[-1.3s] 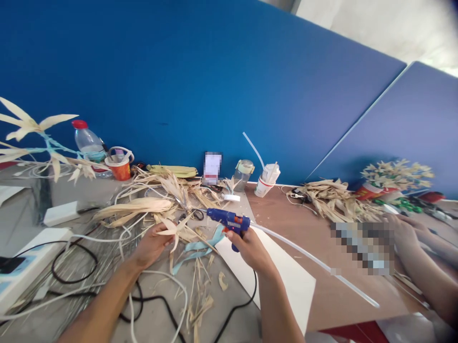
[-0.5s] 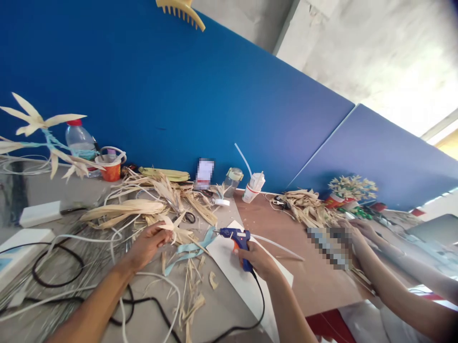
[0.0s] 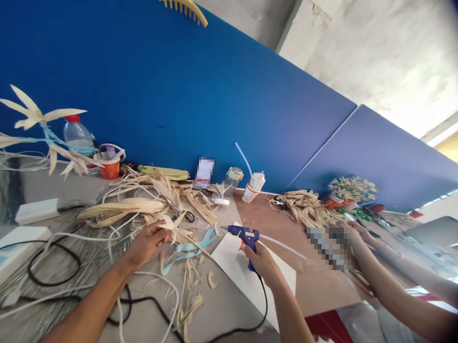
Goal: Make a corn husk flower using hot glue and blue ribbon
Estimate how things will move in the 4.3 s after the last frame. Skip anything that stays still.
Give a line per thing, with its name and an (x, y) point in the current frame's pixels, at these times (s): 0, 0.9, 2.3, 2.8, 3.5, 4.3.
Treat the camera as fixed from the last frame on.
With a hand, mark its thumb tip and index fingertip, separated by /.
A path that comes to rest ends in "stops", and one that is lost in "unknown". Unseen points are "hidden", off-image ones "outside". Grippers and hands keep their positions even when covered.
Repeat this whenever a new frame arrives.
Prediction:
blue hot glue gun: (246, 236) (235, 233) (236, 241) stops
white paper sheet: (254, 272) (247, 255) stops
right hand: (243, 245)/(244, 251) (233, 240)/(232, 242) (176, 234)/(170, 229) (180, 237)/(179, 235) (187, 222)/(186, 229) (185, 224)/(184, 231)

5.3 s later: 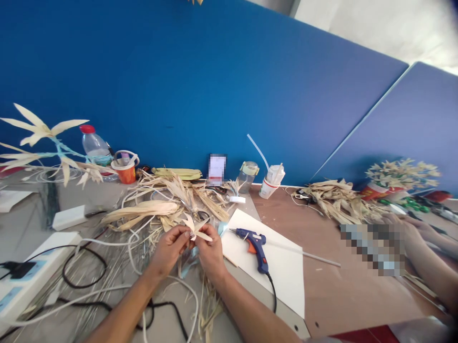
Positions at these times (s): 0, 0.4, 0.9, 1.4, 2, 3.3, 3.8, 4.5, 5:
corn husk flower: (194, 231) (196, 227) (191, 230) (193, 234) (196, 242) (194, 240) (195, 243) (183, 226) (180, 225)
left hand: (192, 232)/(191, 238) (191, 240)/(195, 235) (189, 231)/(189, 233) (191, 238)/(192, 236) (197, 243)/(196, 244) (195, 238)/(195, 242) (197, 240)/(198, 246) (185, 228)/(186, 233) (180, 227)/(177, 233)
right hand: (193, 234)/(195, 234) (193, 232)/(196, 229) (204, 229)/(203, 226) (200, 231)/(200, 233) (201, 234)/(201, 237) (200, 232)/(200, 238) (198, 235)/(198, 243) (210, 228)/(194, 231) (215, 225)/(200, 227)

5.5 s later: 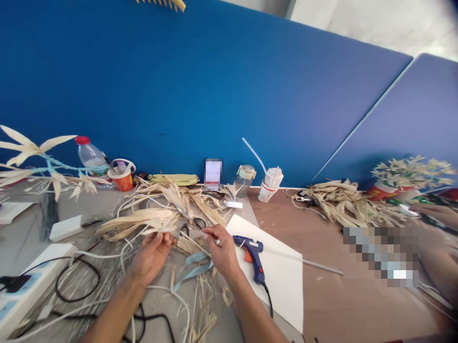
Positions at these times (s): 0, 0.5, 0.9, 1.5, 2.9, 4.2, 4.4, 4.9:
corn husk flower: (164, 229) (168, 231) (173, 235) (185, 243) (175, 230) (170, 228) stops
light blue ribbon: (196, 264) (192, 269) (197, 250) (190, 270) (202, 253) (200, 257) stops
left hand: (165, 234)/(163, 238) (172, 238)/(171, 241) (175, 242)/(174, 244) (185, 249)/(186, 237) (177, 239)/(172, 236) (174, 237)/(168, 235) (172, 238)/(168, 236) (169, 236)/(164, 234)
right hand: (206, 236)/(199, 234) (198, 255)/(194, 254) (197, 240)/(194, 240) (190, 240)/(191, 243) (212, 228)/(209, 225) (238, 248)/(232, 251) (224, 254)/(221, 255) (230, 241)/(229, 241)

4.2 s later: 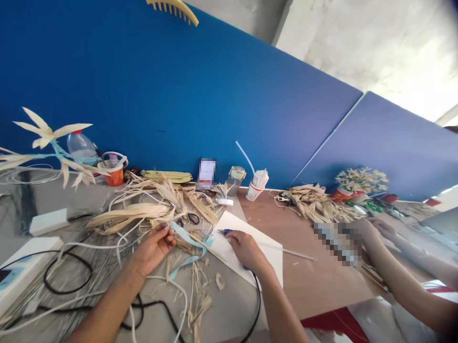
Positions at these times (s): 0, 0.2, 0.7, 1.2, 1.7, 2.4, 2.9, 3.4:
blue hot glue gun: (236, 235) (236, 235) (236, 235) (236, 235) (236, 235) (241, 242) (250, 226) (212, 228)
light blue ribbon: (198, 246) (199, 246) (197, 245) (197, 243) (201, 239) (202, 238) (200, 237) (194, 235)
right hand: (232, 239)/(226, 242) (219, 244)/(216, 246) (225, 233)/(223, 233) (213, 211)/(211, 207) (251, 246)/(253, 251) (244, 245)/(247, 253) (259, 223)/(245, 227) (203, 246)/(200, 238)

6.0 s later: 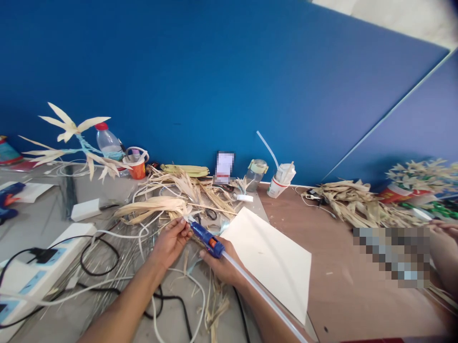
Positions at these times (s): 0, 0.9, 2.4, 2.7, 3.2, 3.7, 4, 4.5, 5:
blue hot glue gun: (210, 239) (209, 239) (223, 233) (259, 226) (258, 247) stops
light blue ribbon: (200, 257) (199, 259) (209, 238) (218, 230) (214, 233) (218, 230) (218, 228) (210, 234) (198, 232)
right hand: (206, 249)/(211, 254) (205, 250)/(209, 252) (212, 242)/(213, 244) (257, 225)/(249, 232) (263, 238)/(276, 259) (237, 185)/(233, 176) (235, 184)/(232, 181) (213, 232)/(205, 232) (200, 227)/(194, 224)

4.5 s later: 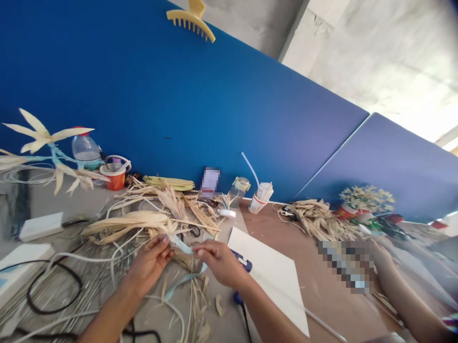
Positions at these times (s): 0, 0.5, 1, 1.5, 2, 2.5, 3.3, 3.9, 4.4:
corn husk flower: (170, 232) (176, 237) (185, 240) (186, 241) (192, 239) (185, 243) (187, 243) (184, 242) (179, 237)
light blue ribbon: (196, 254) (182, 252) (185, 262) (184, 266) (186, 269) (181, 271) (185, 265) (183, 266) (203, 261)
left hand: (172, 240)/(167, 238) (178, 244)/(174, 242) (185, 245)/(182, 244) (178, 247)/(185, 244) (183, 251)/(190, 244) (187, 250)/(183, 251) (183, 246)/(183, 242) (186, 249)/(185, 248) (182, 244)/(178, 246)
right hand: (199, 251)/(190, 252) (185, 246)/(179, 242) (183, 246)/(181, 248) (185, 246)/(187, 250) (193, 241)/(192, 248) (186, 248)/(187, 256) (186, 245)/(188, 252) (187, 246)/(186, 249) (220, 239)/(219, 230)

